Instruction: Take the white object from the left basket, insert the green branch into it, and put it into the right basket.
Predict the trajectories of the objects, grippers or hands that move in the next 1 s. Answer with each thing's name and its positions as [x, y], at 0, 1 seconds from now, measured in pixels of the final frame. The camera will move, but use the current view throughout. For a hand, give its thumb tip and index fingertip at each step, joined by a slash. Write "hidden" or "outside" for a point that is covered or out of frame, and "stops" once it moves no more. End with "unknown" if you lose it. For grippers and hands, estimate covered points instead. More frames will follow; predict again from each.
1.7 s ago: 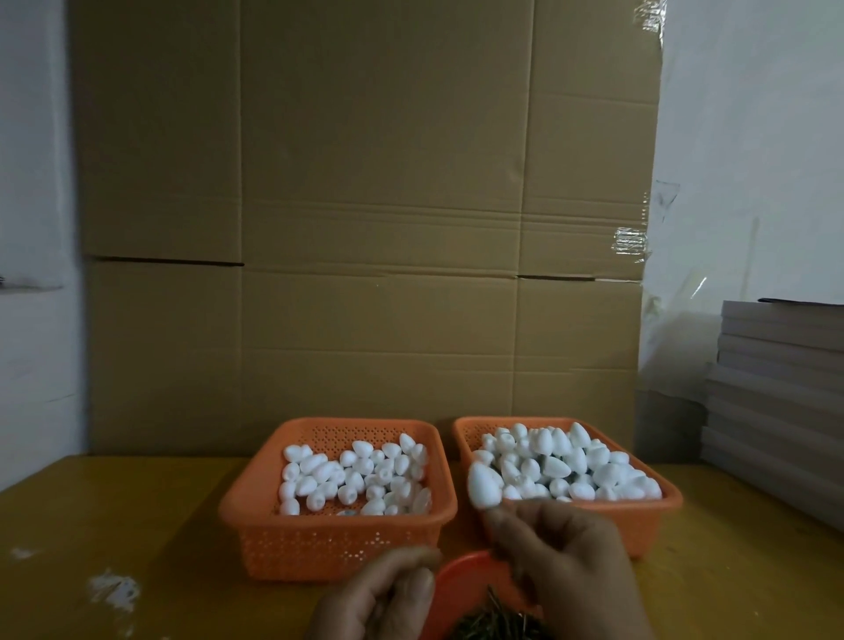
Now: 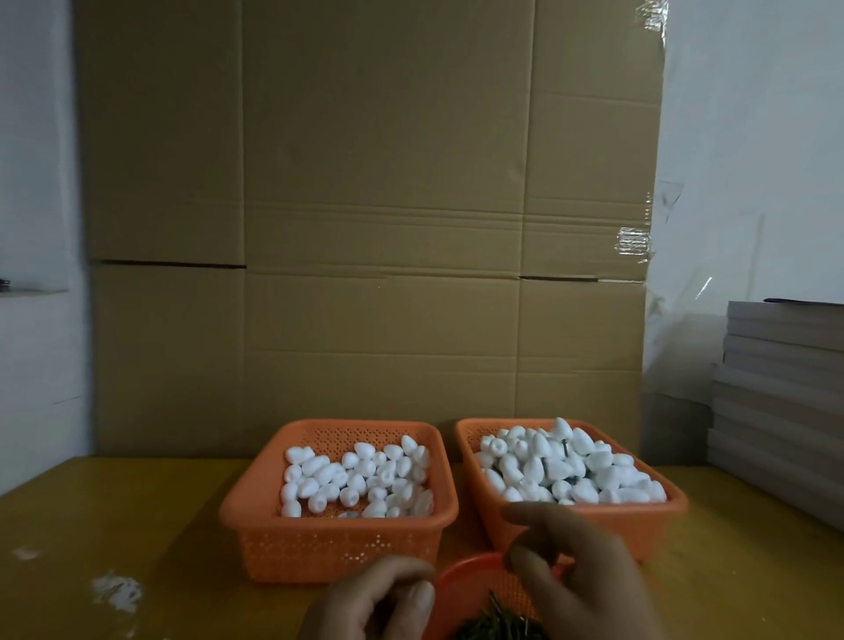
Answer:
left hand: [473, 605]/[468, 589] [375, 517]/[360, 509]
right hand: [509, 558]/[489, 525] [482, 596]/[471, 571]

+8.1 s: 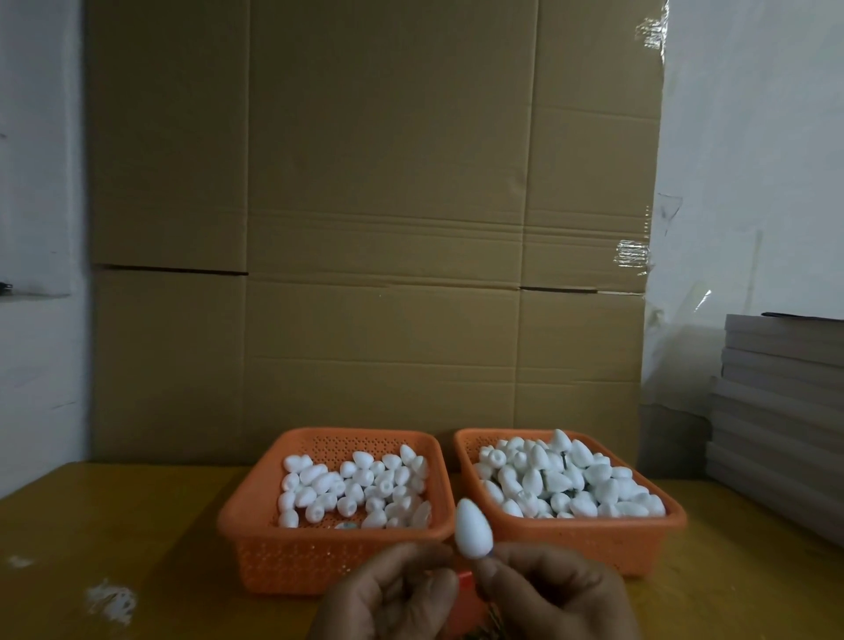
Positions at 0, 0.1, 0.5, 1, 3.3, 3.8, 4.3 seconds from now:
white foam bud: hidden [492, 488] [540, 432] hidden hidden hidden hidden

